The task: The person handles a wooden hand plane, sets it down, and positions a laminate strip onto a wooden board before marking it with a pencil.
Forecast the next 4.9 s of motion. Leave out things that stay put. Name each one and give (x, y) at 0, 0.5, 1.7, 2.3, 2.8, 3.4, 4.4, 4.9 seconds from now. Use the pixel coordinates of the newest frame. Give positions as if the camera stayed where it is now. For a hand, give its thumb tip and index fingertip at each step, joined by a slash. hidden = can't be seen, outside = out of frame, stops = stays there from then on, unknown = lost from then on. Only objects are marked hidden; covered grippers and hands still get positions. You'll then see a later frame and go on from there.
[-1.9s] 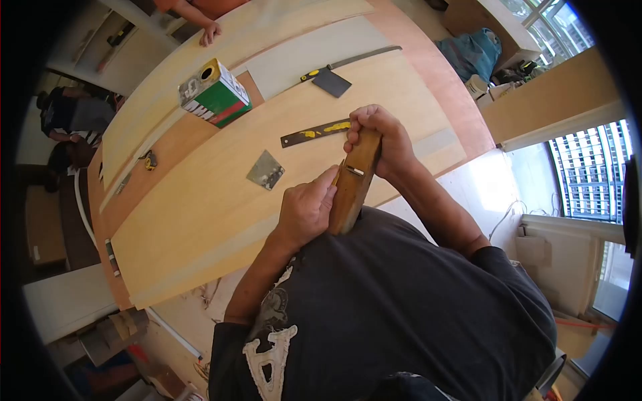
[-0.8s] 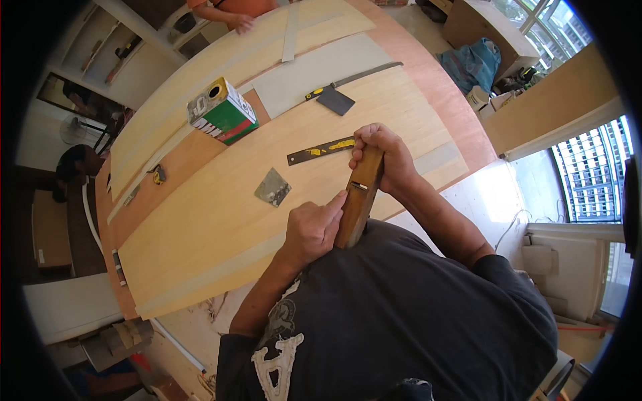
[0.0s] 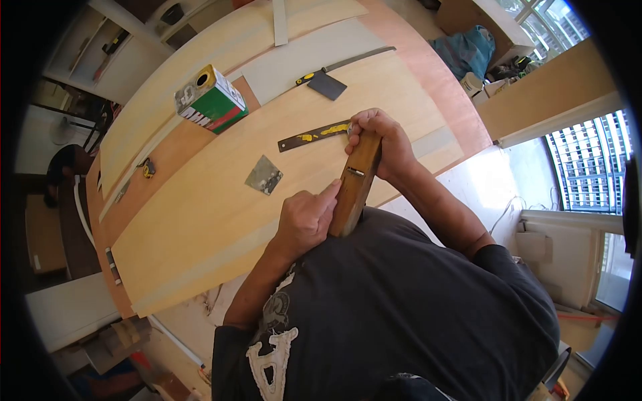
left hand: (334, 204)/(340, 182) (343, 182)/(345, 159) (336, 199)/(341, 178) (337, 196)/(341, 176) (337, 206)/(342, 185) (339, 203)/(344, 184) (345, 204)/(353, 185) (346, 200)/(354, 181)
right hand: (365, 120)/(357, 122) (358, 117)/(350, 119) (365, 119)/(358, 121) (367, 119)/(361, 120) (372, 122)/(367, 124) (368, 122)/(362, 125) (376, 124)/(370, 126) (375, 123)/(369, 125)

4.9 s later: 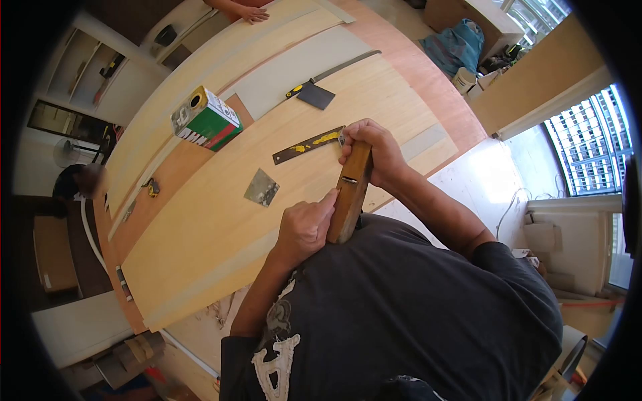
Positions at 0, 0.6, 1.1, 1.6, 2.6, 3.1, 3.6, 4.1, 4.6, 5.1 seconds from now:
wooden hand plane: (349, 191) (345, 191) (344, 191) (343, 187) (338, 189) (335, 188) (340, 187) stops
left hand: (332, 205)/(337, 186) (333, 189)/(338, 170) (330, 195)/(335, 178) (328, 196)/(331, 178) (316, 209)/(322, 189) (319, 195)/(324, 175) (321, 203)/(325, 185) (319, 204)/(323, 186) (317, 198)/(321, 182) (318, 197)/(322, 182)
right hand: (353, 128)/(348, 130) (347, 128)/(342, 130) (344, 129)/(340, 131) (344, 125)/(340, 127) (338, 127)/(335, 130) (336, 125)/(333, 129) (342, 125)/(337, 128) (338, 124)/(335, 128) (344, 120)/(340, 124) (346, 123)/(342, 126)

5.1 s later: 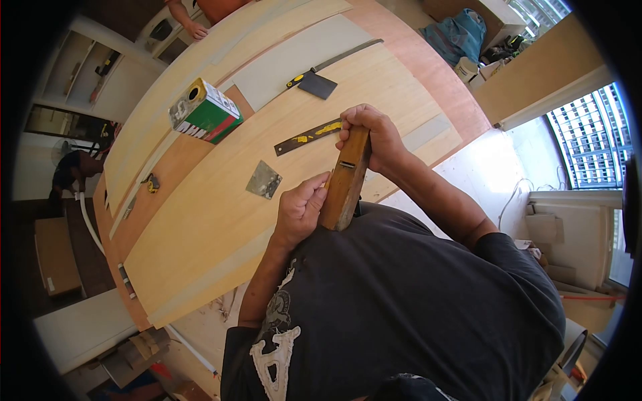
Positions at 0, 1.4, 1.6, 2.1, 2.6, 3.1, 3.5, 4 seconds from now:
wooden hand plane: (346, 177) (349, 184) (348, 185) (353, 179) (356, 183) (353, 189) (354, 186) (353, 182)
yellow pencil: (327, 181) hidden hidden hidden hidden hidden (337, 194) (336, 184)
left hand: (323, 189)/(327, 174) (332, 199)/(337, 182) (335, 185)/(339, 167) (331, 200)/(336, 184) (338, 193)/(342, 178) (341, 187)/(343, 171) (336, 202)/(339, 184) (330, 190)/(337, 175)

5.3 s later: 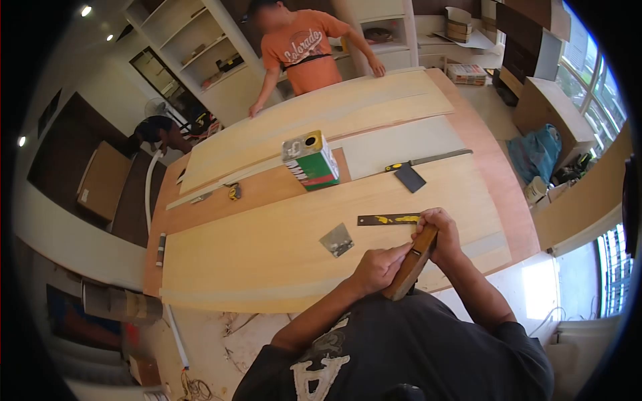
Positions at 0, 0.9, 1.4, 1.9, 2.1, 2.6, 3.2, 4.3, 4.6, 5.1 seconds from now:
wooden hand plane: (411, 262) (413, 268) (416, 274) (419, 275) (449, 273) (436, 281) (332, 322) (334, 281) (330, 291) (328, 290)
yellow pencil: hidden hidden hidden (399, 270) (347, 230) (304, 236) (311, 276) (309, 253) (323, 279) (322, 279)
left hand: (403, 259)/(410, 244) (401, 264)/(409, 252) (399, 278)/(408, 265) (391, 275)/(400, 262) (346, 241)/(347, 219) (299, 239)/(308, 234) (307, 271)/(316, 275) (297, 251)/(307, 259) (311, 278)/(323, 276) (313, 283)/(326, 275)
right hand: (429, 215)/(427, 215) (431, 221)/(429, 223) (436, 227)/(434, 228) (454, 235)/(450, 233) (496, 237)/(495, 228) (479, 258)/(490, 242) (314, 279)/(321, 277) (367, 242)/(363, 242) (363, 247)/(356, 250) (362, 243)/(352, 248)

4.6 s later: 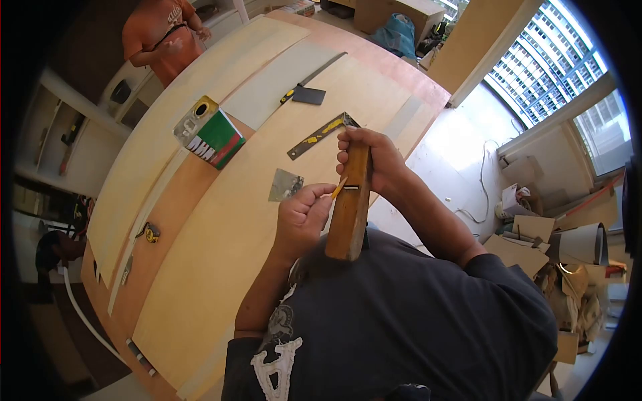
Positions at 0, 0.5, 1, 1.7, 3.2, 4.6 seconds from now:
wooden hand plane: (350, 200) (348, 200) (350, 209) (349, 209) (347, 213) (192, 193)
yellow pencil: (338, 188) (335, 191) (336, 196) (336, 204) (332, 217) hidden
left hand: (327, 198)/(334, 187) (331, 203)/(335, 184) (329, 221)/(336, 201) (333, 214)/(335, 192) (330, 234)/(333, 212) (189, 207)/(184, 209)
right hand: (351, 128)/(344, 139) (348, 124)/(339, 139) (347, 131)/(339, 151) (346, 130)/(338, 150) (345, 135)/(335, 154) (363, 185)/(362, 189)

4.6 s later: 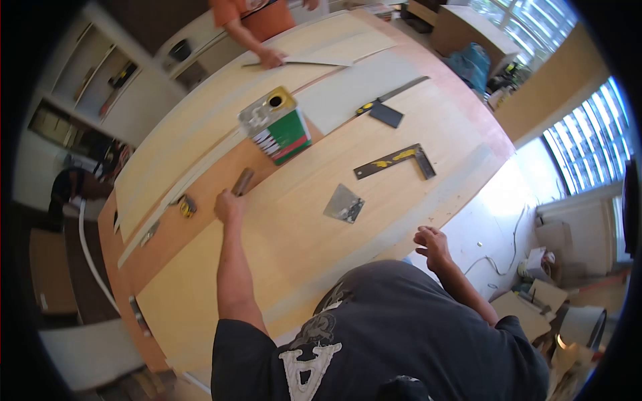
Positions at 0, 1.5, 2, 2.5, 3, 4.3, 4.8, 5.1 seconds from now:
yellow pencil: hidden (401, 248) (438, 207) hidden hidden hidden hidden hidden
long pale grey laminate strip: (311, 292) (311, 292) (311, 292) (311, 292) (377, 253) (395, 242) (387, 246) (382, 249)
left hand: (237, 197)/(231, 196) (402, 246)/(408, 244) (434, 198)/(436, 203) (442, 188)/(438, 190) (373, 255)/(354, 257) (385, 261)/(366, 254) (375, 260)/(354, 266) (370, 259)/(349, 269)
right hand: (422, 227)/(418, 230) (417, 256)/(413, 257) (479, 176)/(478, 174) (484, 164)/(485, 146) (484, 164)/(481, 145) (496, 165)/(496, 159) (492, 177)/(488, 162) (491, 176)/(488, 162)

